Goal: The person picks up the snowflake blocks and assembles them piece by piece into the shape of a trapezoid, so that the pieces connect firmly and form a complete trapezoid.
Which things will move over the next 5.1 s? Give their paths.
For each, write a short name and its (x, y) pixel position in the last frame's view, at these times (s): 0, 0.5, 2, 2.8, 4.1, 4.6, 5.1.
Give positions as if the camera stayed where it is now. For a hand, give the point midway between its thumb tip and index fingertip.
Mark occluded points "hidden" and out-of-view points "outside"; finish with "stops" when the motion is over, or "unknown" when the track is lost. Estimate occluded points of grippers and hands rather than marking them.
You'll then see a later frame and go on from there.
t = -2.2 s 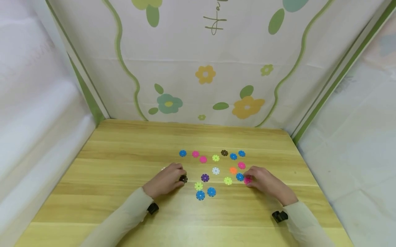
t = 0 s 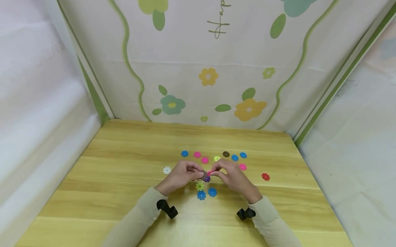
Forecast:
brown snowflake block: (204, 176) (203, 176) (168, 184) (181, 171) (192, 173) (189, 171) (178, 175)
pink snowflake block: (210, 173) (209, 175) (172, 182) (186, 169) (198, 171) (194, 170) (184, 173)
white snowflake block: (167, 170) (167, 170) (167, 171) (196, 163) (205, 170) (202, 169) (190, 172)
left hand: (203, 175) (203, 177) (167, 183) (179, 171) (191, 173) (188, 171) (177, 176)
right hand: (211, 176) (209, 177) (166, 174) (195, 165) (204, 173) (201, 171) (201, 181)

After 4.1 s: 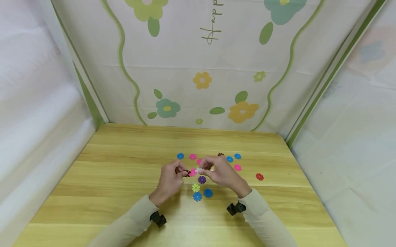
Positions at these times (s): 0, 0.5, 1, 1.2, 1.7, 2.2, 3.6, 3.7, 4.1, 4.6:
brown snowflake block: (187, 174) (184, 172) (174, 176) (171, 177) (171, 179) (173, 178) (179, 182) (180, 181) (178, 179) (173, 179)
pink snowflake block: (193, 172) (189, 171) (179, 174) (176, 176) (176, 177) (179, 177) (185, 179) (186, 179) (184, 176) (179, 177)
white snowflake block: (199, 170) (196, 169) (185, 172) (182, 174) (183, 175) (185, 175) (190, 176) (191, 176) (189, 173) (185, 174)
yellow-green snowflake block: (196, 187) (196, 187) (196, 187) (196, 187) (195, 188) (198, 180) (198, 173) (198, 173) (196, 171) (192, 171)
left hand: (186, 174) (183, 172) (172, 177) (169, 178) (169, 180) (171, 179) (178, 182) (179, 182) (176, 179) (171, 180)
right hand: (199, 174) (196, 172) (196, 182) (195, 186) (194, 191) (198, 181) (197, 175) (197, 174) (202, 174) (198, 195)

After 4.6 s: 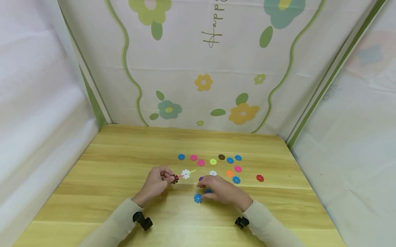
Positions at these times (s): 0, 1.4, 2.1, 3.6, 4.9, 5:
brown snowflake block: (174, 179) (176, 176) (178, 178) (190, 198) stops
pink snowflake block: (180, 177) (181, 175) (184, 177) (192, 192) stops
white snowflake block: (186, 174) (187, 174) (189, 175) (195, 186) stops
yellow-green snowflake block: (192, 172) (194, 173) (196, 175) (197, 179) (196, 176) (196, 176)
blue snowflake block: (198, 198) (204, 171) (203, 172) (199, 172) stops
blue snowflake block: (209, 192) (209, 192) (209, 192) (209, 192) (206, 166) (206, 167)
left hand: (172, 180) (174, 177) (177, 179) (199, 181) (197, 178) (197, 177)
right hand: (199, 195) (203, 175) (202, 177) (209, 185) (207, 168) (206, 168)

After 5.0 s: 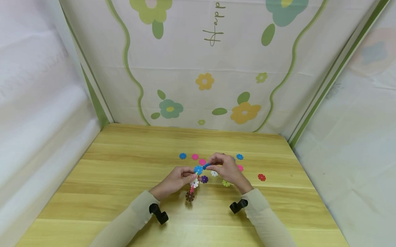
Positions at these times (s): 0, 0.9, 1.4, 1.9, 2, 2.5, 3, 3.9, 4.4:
brown snowflake block: (190, 196) (186, 198) (181, 196) (177, 196) (177, 197) (178, 197) (179, 196) (194, 206) (194, 212)
pink snowflake block: (192, 190) (190, 193) (185, 191) (181, 191) (180, 191) (182, 190) (183, 191) (195, 200) (195, 204)
white snowflake block: (194, 183) (194, 187) (189, 185) (185, 185) (185, 185) (186, 185) (187, 185) (197, 192) (195, 197)
yellow-green snowflake block: (197, 176) (197, 180) (192, 178) (187, 177) (187, 178) (188, 177) (190, 178) (197, 185) (195, 189)
blue snowflake block: (199, 169) (199, 174) (194, 172) (189, 172) (189, 172) (190, 172) (192, 172) (199, 179) (195, 183)
blue snowflake block: (207, 166) (206, 171) (199, 169) (195, 169) (195, 169) (196, 169) (198, 170) (202, 174) (199, 179)
purple snowflake block: (204, 179) (204, 179) (204, 179) (204, 180) (204, 180) (205, 166) (203, 167) (207, 170) (202, 172)
left hand: (198, 177) (198, 184) (193, 181) (188, 180) (188, 180) (190, 180) (191, 180) (200, 174) (202, 177)
right hand: (207, 168) (204, 174) (204, 174) (202, 183) (204, 183) (205, 167) (204, 167) (206, 169) (210, 170)

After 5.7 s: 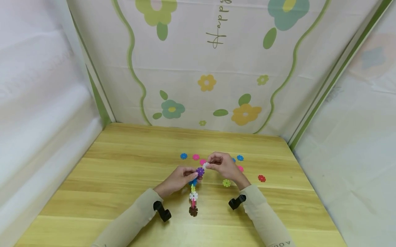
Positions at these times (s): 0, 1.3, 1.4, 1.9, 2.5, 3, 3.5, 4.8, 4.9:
brown snowflake block: (194, 211) (187, 212) (187, 212) (186, 210) (187, 211) (186, 210) (198, 212) (208, 216) (208, 215)
pink snowflake block: (194, 204) (187, 204) (187, 204) (187, 203) (187, 204) (187, 202) (197, 204) (202, 210) (202, 210)
white snowflake block: (194, 196) (188, 197) (187, 197) (188, 196) (188, 197) (187, 196) (196, 197) (198, 205) (198, 205)
yellow-green snowflake block: (193, 189) (188, 190) (188, 189) (187, 188) (188, 189) (188, 188) (194, 190) (192, 201) (192, 202)
blue snowflake block: (194, 183) (189, 183) (188, 183) (188, 182) (188, 182) (188, 182) (193, 183) (187, 198) (187, 197)
blue snowflake block: (197, 178) hidden hidden hidden hidden hidden (196, 177) (186, 191) (186, 191)
purple snowflake block: (200, 172) (194, 172) (194, 172) (194, 171) (195, 171) (195, 171) (199, 172) (186, 184) (185, 183)
white snowflake block: (206, 165) (198, 167) (198, 166) (198, 165) (199, 165) (198, 166) (202, 166) (185, 178) (184, 176)
pink snowflake block: (203, 162) (203, 162) (203, 164) (205, 159) (203, 159) (203, 160) (204, 160) (184, 171) (185, 170)
left hand: (199, 176) (193, 177) (193, 176) (194, 175) (194, 175) (194, 176) (199, 173) (184, 172) (184, 171)
right hand: (207, 166) (201, 164) (202, 165) (206, 159) (205, 159) (204, 162) (206, 161) (183, 160) (184, 161)

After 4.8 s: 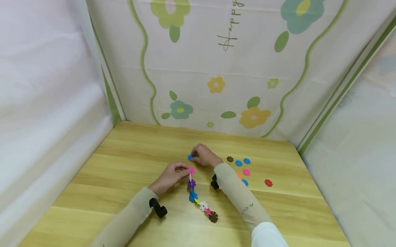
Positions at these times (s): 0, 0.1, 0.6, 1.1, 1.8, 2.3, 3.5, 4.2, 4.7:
brown snowflake block: (213, 217) (213, 216) (215, 212) (220, 212) (222, 211) (222, 211) (226, 202) (226, 201) (227, 198)
pink snowflake block: (208, 211) (208, 211) (210, 207) (215, 207) (217, 206) (217, 207) (221, 200) (220, 200) (221, 195)
white snowflake block: (204, 206) (203, 205) (205, 202) (211, 202) (213, 201) (212, 202) (215, 197) (214, 197) (216, 192)
yellow-green snowflake block: (198, 202) (198, 202) (200, 198) (205, 197) (207, 197) (207, 198) (208, 196) (208, 195) (210, 191)
blue snowflake block: (193, 198) (193, 197) (194, 194) (200, 193) (202, 193) (201, 194) (202, 194) (202, 193) (203, 189)
blue snowflake block: (192, 191) (192, 191) (194, 188) (200, 187) (202, 186) (200, 187) (199, 188) (199, 187) (201, 184)
purple snowflake block: (192, 184) (192, 183) (193, 181) (199, 179) (201, 179) (199, 181) (197, 181) (196, 181) (199, 178)
white snowflake block: (191, 178) (191, 176) (192, 174) (198, 173) (199, 173) (198, 174) (194, 176) hidden hidden
blue snowflake block: (191, 158) (191, 160) (198, 165) (205, 170) (203, 170) (202, 172) (197, 172) (197, 173) (199, 171)
pink snowflake block: (203, 158) (203, 158) (203, 158) (203, 158) (203, 158) (203, 158) (203, 158) (206, 158) (209, 165)
left hand: (190, 172) (190, 171) (191, 169) (196, 168) (197, 168) (196, 170) (198, 173) stops
right hand: (190, 160) (191, 162) (199, 169) (206, 175) (204, 175) (203, 176) (205, 165) (204, 162) (208, 171)

